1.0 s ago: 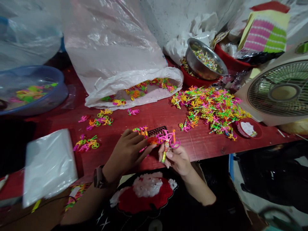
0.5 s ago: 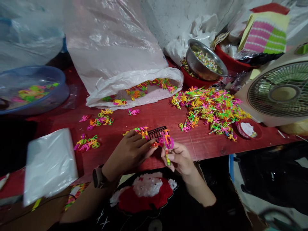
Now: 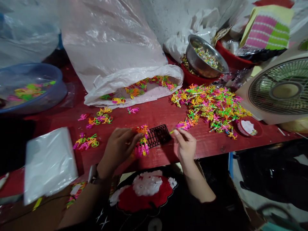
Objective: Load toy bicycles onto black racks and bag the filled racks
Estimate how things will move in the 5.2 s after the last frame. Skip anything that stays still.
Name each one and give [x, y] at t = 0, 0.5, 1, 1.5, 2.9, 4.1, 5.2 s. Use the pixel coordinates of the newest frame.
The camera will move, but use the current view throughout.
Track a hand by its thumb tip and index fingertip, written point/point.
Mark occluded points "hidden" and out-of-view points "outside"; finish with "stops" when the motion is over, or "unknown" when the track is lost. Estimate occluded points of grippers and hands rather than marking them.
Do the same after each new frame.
pink toy bicycle: [180, 127] [163, 140] [152, 144] [149, 147] stops
orange toy bicycle: [137, 134] [120, 127] [120, 127] [120, 127] [159, 127] [147, 130] [147, 132]
left hand: [140, 136]/[136, 141] [124, 132]/[125, 135] [123, 131]/[122, 137] [126, 132]/[127, 135] [147, 126]/[148, 127] [144, 126]/[145, 124] [146, 128]/[148, 125]
right hand: [175, 133]/[175, 131] [154, 140]/[155, 139] [150, 145]/[147, 146] [152, 146]/[148, 148] [155, 128]/[155, 126] [151, 134]/[146, 134] [151, 134]/[147, 133]

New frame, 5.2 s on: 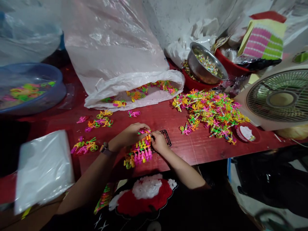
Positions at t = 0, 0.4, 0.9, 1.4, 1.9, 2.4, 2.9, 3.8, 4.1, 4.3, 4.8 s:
black plastic rack: [148, 143] [147, 143] [148, 144] [149, 146] [151, 145] [148, 147] [147, 150] [149, 150] [149, 149] [149, 147] [150, 145]
pink and green toy bicycle: [185, 130] [185, 130] [185, 130] [185, 130] [185, 139] [182, 141] [157, 149] [159, 153] [156, 152] [156, 153] [153, 152]
left hand: [147, 133]/[150, 130] [146, 132]/[148, 132] [146, 133]/[149, 133] [148, 132]/[151, 131] [143, 144]/[147, 137] [135, 146]/[136, 139] [142, 150]/[144, 141] [147, 152]/[148, 142] [148, 152]/[150, 143] [155, 151]/[156, 145] [154, 148]/[152, 150]
right hand: [152, 138]/[147, 137] [152, 138]/[148, 138] [151, 139]/[146, 138] [192, 131]/[185, 127] [189, 135]/[184, 133] [186, 141]/[184, 139] [153, 151]/[151, 149] [152, 152]/[151, 152] [154, 152]/[151, 153] stops

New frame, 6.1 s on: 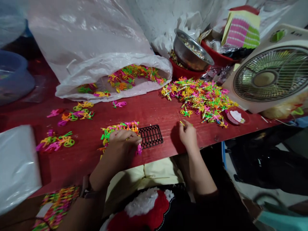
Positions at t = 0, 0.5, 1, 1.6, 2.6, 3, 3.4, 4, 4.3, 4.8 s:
orange, yellow and pink toy bicycle: [183, 124] [178, 131] [149, 131] [144, 130] [143, 131] [143, 131] [143, 131] hidden hidden hidden
green and yellow toy bicycle: [186, 112] [186, 112] [186, 112] [186, 112] [173, 124] [170, 124] [151, 143] [147, 146] [144, 147] [144, 149]
left hand: [139, 141]/[141, 144] [139, 145]/[140, 143] [136, 143]/[141, 144] [136, 142]/[139, 141] [145, 133]/[145, 124] [145, 127]/[148, 120] [138, 125]/[143, 120] [137, 142]/[144, 130] [144, 144]/[144, 141] [143, 142]/[144, 142]
right hand: [176, 126]/[175, 123] [180, 135]/[184, 135] [143, 134]/[141, 133] [147, 135]/[142, 135] [180, 123]/[174, 119] [169, 132]/[169, 129] [145, 148]/[144, 146] [151, 151]/[143, 150] [148, 149]/[143, 150] [147, 149]/[143, 150]

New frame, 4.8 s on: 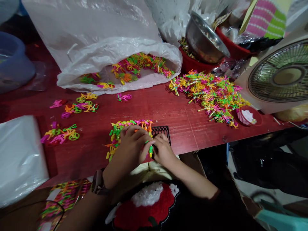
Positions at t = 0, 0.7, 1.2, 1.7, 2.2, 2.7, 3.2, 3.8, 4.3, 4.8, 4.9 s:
yellow and pink toy bicycle: hidden [203, 113] [188, 127] [158, 130] [153, 131] [150, 123] stops
pink, green and yellow toy bicycle: hidden hidden [206, 118] [206, 118] [206, 118] [206, 118] [180, 127] [157, 172] [167, 170] [159, 141] [158, 141]
left hand: [151, 141]/[152, 140] [152, 144]/[150, 146] [153, 146]/[152, 145] [150, 146]/[152, 144] [150, 144]/[150, 144] [149, 146]/[150, 144] [153, 141]/[155, 132] [152, 139]/[152, 129] [151, 139]/[152, 131] stops
right hand: [153, 146]/[149, 147] [201, 115]/[202, 113] [191, 129]/[189, 130] [157, 134]/[152, 131] [158, 136]/[152, 135] [188, 123]/[187, 121] [185, 134]/[185, 133] [165, 174]/[161, 174] [166, 174]/[164, 171] [159, 146]/[152, 140] [159, 148]/[152, 139]

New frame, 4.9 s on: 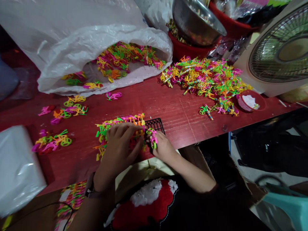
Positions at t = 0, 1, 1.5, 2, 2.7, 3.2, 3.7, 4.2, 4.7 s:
black plastic rack: [134, 134] [132, 133] [131, 134] [130, 133] [131, 134] [132, 138] [131, 140] stops
pink, green and yellow toy bicycle: [153, 138] [148, 143] [150, 140] [160, 131] [145, 141] [145, 146] hidden hidden hidden
green toy bicycle: [206, 111] [206, 111] [206, 111] [206, 111] [206, 111] [206, 111] [193, 114] [151, 129] [150, 129]
left hand: [142, 138]/[143, 130] [146, 135]/[148, 131] [144, 135]/[147, 132] [143, 134]/[146, 132] [145, 136]/[146, 131] [144, 138]/[144, 137] [141, 145]/[144, 141] [144, 144]/[143, 144] [142, 143]/[142, 145]
right hand: [155, 145]/[146, 137] [151, 145]/[146, 141] [151, 141]/[148, 145] [149, 136]/[147, 136] [151, 142]/[144, 140] [169, 127]/[165, 124] [186, 120]/[186, 119] [152, 132]/[146, 129] [153, 134]/[146, 129]

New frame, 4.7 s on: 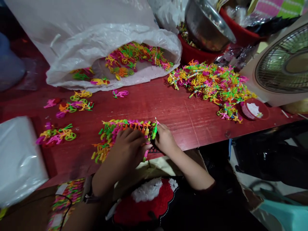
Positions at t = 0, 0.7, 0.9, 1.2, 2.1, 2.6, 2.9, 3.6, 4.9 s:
black plastic rack: [135, 140] [131, 140] [132, 140] [132, 140] [130, 140] [129, 140] [128, 140] [133, 139] [136, 139]
left hand: [148, 144]/[147, 145] [142, 146]/[140, 150] [141, 145]/[143, 146] [141, 145]/[142, 149] [137, 146]/[139, 144] [138, 145]/[140, 146] [141, 147]/[145, 143] [141, 147]/[148, 148] [146, 137]/[151, 137]
right hand: [157, 135]/[150, 130] [157, 149]/[153, 144] [146, 155]/[144, 149] [148, 150]/[144, 148] [150, 144]/[146, 141] [152, 144]/[144, 143] [155, 145]/[151, 142] [146, 150]/[145, 150] [210, 118]/[206, 116]

